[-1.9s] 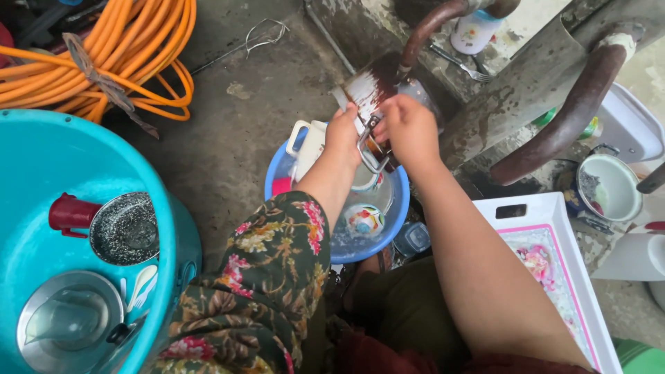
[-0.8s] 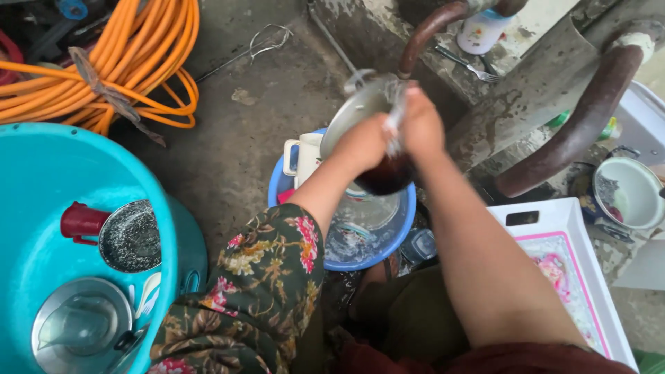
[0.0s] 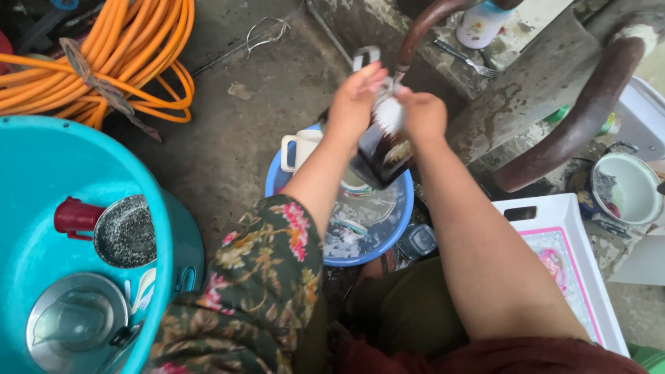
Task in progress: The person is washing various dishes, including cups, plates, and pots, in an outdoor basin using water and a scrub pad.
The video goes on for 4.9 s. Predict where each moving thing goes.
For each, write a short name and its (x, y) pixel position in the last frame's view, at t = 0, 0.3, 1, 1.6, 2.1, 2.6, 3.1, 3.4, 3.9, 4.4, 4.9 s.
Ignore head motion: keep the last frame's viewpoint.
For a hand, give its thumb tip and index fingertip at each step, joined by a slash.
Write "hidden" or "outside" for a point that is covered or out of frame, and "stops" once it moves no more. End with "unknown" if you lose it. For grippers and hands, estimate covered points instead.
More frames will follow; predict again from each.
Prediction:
scorched metal pot with two handles: (382, 127) (380, 107) (379, 105) (386, 119) (383, 115) (385, 116) (367, 123) (376, 124) (387, 117) (382, 137) (376, 136)
left hand: (375, 88)/(378, 64) (392, 74)/(406, 68) (302, 105)/(330, 115) (353, 94)/(340, 94) (346, 90)/(339, 94) (345, 92)/(339, 103) (382, 94)/(378, 78) (396, 116)/(403, 88) (372, 66)/(369, 66) (369, 79)/(364, 73) (412, 141)/(401, 124)
right hand: (396, 91)/(399, 104) (432, 86)/(417, 92) (444, 76)/(429, 75) (448, 72)/(415, 69) (461, 68)/(403, 63) (374, 102)/(368, 97) (410, 82)/(383, 84) (421, 78)/(396, 81) (386, 111)/(383, 133) (358, 174)/(378, 173) (410, 88)/(401, 93)

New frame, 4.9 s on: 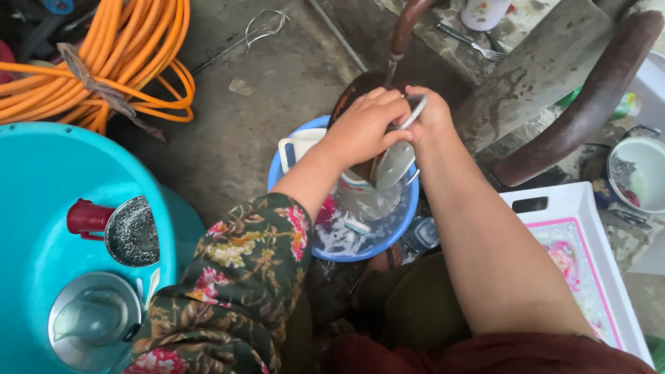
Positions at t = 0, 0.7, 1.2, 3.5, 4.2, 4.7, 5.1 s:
scorched metal pot with two handles: (374, 133) (375, 112) (370, 119) (395, 109) (377, 115) (383, 127) (393, 139)
left hand: (409, 136)/(397, 120) (360, 64)/(360, 52) (393, 111)/(388, 83) (361, 135)/(372, 126) (346, 147)/(355, 134) (331, 154)/(325, 126) (335, 156)/(337, 128)
right hand: (407, 83)/(399, 89) (371, 138)/(367, 126) (383, 96)/(373, 92) unknown

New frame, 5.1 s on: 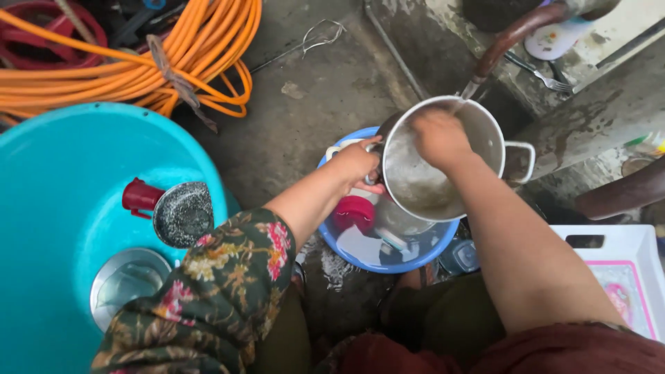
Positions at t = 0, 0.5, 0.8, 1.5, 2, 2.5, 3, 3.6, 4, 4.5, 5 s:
scorched metal pot with two handles: (439, 158) (420, 112) (419, 135) (416, 167) (408, 155) (431, 118) (452, 138) (424, 142) (380, 148) (416, 166) (430, 152)
left hand: (375, 169)/(379, 140) (382, 133)/(389, 121) (365, 154)/(367, 134) (362, 121)/(353, 107) (394, 92)/(406, 81) (466, 88)/(487, 85) (430, 89)/(434, 104) (384, 103)/(370, 91) (351, 89)/(340, 73) (356, 101)/(347, 81) (359, 101)/(351, 81)
right hand: (420, 142)/(413, 134) (415, 181)/(409, 159) (419, 192)/(409, 186) (403, 199)/(404, 196) (404, 142)/(407, 127) (490, 107)/(473, 110) (507, 119)/(488, 113) (419, 135)/(418, 126) (372, 200)/(365, 185) (389, 208)/(391, 193) (400, 195)/(399, 183)

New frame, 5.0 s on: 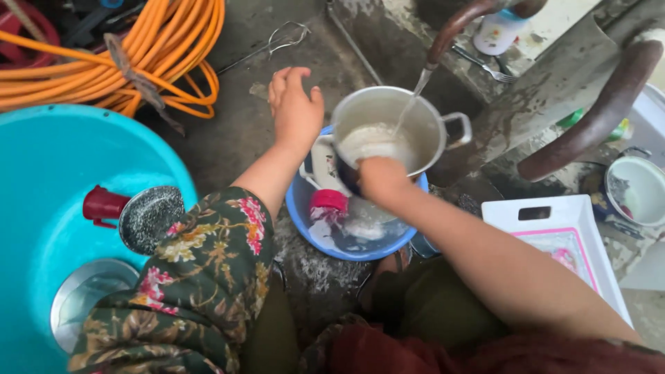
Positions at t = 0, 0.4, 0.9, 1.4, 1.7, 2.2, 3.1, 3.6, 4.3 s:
scorched metal pot with two handles: (389, 137) (411, 135) (370, 159) (403, 122) (396, 110) (404, 127) (395, 135) (393, 132) (379, 137)
left hand: (318, 91)/(309, 72) (345, 92)/(334, 74) (356, 96)/(344, 76) (371, 109)/(360, 92) (382, 114)/(367, 100) (387, 83)/(401, 81) (398, 73)/(394, 92) (381, 68)/(395, 74) (365, 89)/(369, 89)
right hand: (365, 179)/(363, 169) (376, 177)/(377, 169) (361, 153)/(368, 132) (441, 103)/(436, 100) (451, 109)/(442, 102) (444, 109)/(432, 106) (430, 95)/(416, 102) (425, 94)/(411, 102) (409, 101)/(403, 106)

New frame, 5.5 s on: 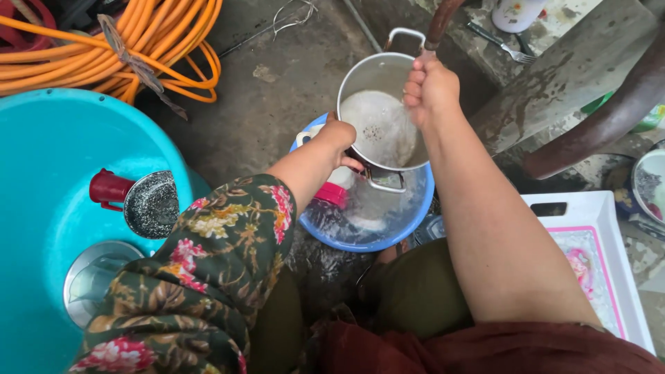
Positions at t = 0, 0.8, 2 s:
scorched metal pot with two handles: (387, 112) (411, 108) (421, 112)
left hand: (349, 128)/(335, 111) (363, 121)/(366, 117) (366, 125)/(362, 95)
right hand: (423, 57)/(418, 65) (428, 171)/(409, 126) (410, 187)/(392, 149)

